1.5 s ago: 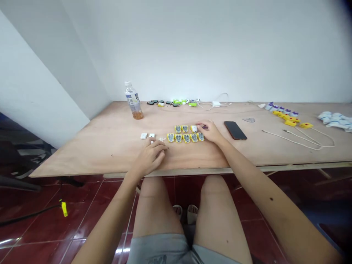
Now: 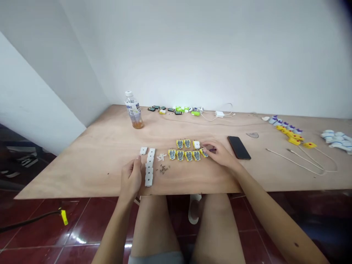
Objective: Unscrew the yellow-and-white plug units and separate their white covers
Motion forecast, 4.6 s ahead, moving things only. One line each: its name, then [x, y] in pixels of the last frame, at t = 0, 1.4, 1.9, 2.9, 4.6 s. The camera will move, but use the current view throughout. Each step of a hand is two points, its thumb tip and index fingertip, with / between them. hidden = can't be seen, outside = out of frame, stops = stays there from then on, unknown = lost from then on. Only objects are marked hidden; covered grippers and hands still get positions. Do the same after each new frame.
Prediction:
yellow plug body: [196, 145] [200, 175] stops
white plug cover: [197, 144] [199, 175] stops
small purple screwdriver: [211, 150] [211, 184] [219, 172] hidden hidden
left hand: [140, 157]/[135, 172] [167, 175]/[158, 190] [196, 180]/[194, 175] [196, 176]/[197, 172] [197, 177]/[196, 172]
right hand: [204, 150]/[201, 146] [198, 182]/[197, 173] [228, 160]/[217, 174] [199, 147]/[203, 164] unknown

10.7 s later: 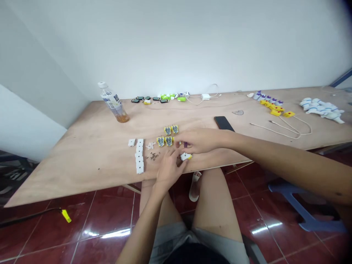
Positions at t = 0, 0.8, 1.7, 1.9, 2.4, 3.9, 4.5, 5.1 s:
white plug cover: [185, 156] [179, 157] [127, 148] [129, 145] [131, 147] stops
small purple screwdriver: [185, 145] [188, 156] [191, 158] [191, 158] [188, 159] [196, 146] [190, 149] [187, 145]
left hand: [185, 159]/[185, 154] [179, 161]/[180, 156] [132, 151]/[127, 152] [135, 148]/[128, 149] [134, 148]/[130, 150] [180, 163]/[183, 160] stops
right hand: [182, 150]/[181, 152] [183, 163]/[177, 154] [188, 159]/[177, 152] [188, 159]/[176, 153] [188, 159]/[175, 149] [202, 134]/[192, 138] [193, 138]/[186, 145] unknown

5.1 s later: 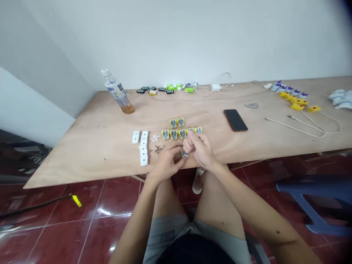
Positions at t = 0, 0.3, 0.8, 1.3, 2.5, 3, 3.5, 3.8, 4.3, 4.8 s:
left hand: [185, 157]/[189, 153] [184, 157]/[188, 145] [185, 157]/[188, 150] [185, 156]/[189, 148] [185, 157]/[189, 147] [185, 157]/[189, 148] [185, 156]/[188, 150] stops

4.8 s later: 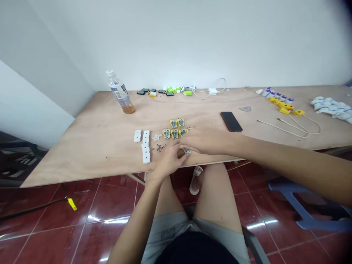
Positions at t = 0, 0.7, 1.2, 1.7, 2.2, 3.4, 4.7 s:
small purple screwdriver: hidden [186, 143] [188, 140] [202, 134] [195, 151] [169, 146] [184, 148]
left hand: [187, 154]/[190, 149] [188, 154]/[192, 146] [188, 153]/[191, 146] [187, 155]/[188, 140] [186, 154]/[190, 141] [166, 146]/[168, 148] [154, 145]/[157, 146]
right hand: [186, 146]/[186, 150] [186, 145]/[181, 149] [185, 142]/[175, 137] [198, 137]/[196, 140] [190, 153]/[188, 153] [167, 146]/[167, 149] [180, 143]/[171, 143]

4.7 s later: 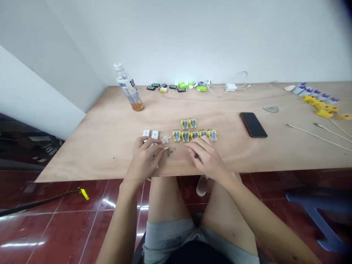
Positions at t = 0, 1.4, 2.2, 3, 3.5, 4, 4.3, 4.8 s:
small purple screwdriver: [196, 155] [210, 120] [220, 111] [216, 106] stops
left hand: [162, 149]/[166, 150] [127, 130]/[120, 147] [139, 92]/[140, 108] [151, 102]/[139, 109] [135, 90]/[137, 110] [143, 94]/[139, 110] [145, 96]/[139, 111] [146, 96]/[139, 111]
right hand: [192, 149]/[182, 148] [200, 125]/[197, 117] [229, 96]/[223, 107] [220, 92]/[219, 104] stops

